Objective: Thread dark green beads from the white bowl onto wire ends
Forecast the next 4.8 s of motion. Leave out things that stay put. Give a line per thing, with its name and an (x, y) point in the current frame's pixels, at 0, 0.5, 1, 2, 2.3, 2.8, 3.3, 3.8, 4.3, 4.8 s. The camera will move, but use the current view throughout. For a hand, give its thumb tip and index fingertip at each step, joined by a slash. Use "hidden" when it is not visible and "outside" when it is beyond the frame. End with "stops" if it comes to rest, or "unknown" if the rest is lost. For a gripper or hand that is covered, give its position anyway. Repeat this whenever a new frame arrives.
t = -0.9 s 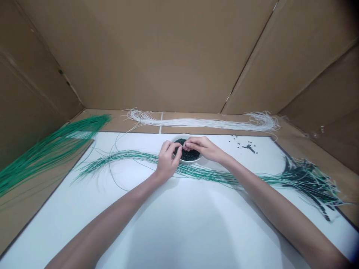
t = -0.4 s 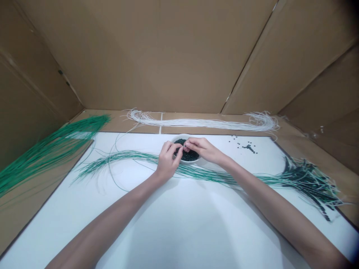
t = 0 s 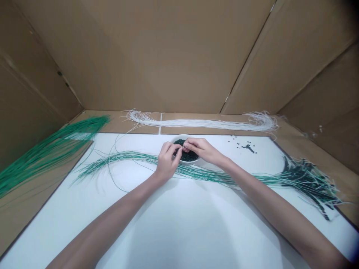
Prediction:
right hand: (185, 144)/(186, 152) (184, 145)/(185, 151) (185, 146)/(181, 146) (187, 149)/(184, 145) (188, 148)/(185, 144) (187, 148)/(184, 144) (187, 148)/(184, 144) (187, 148)/(184, 144) (187, 149)/(184, 145) (185, 148)/(182, 142)

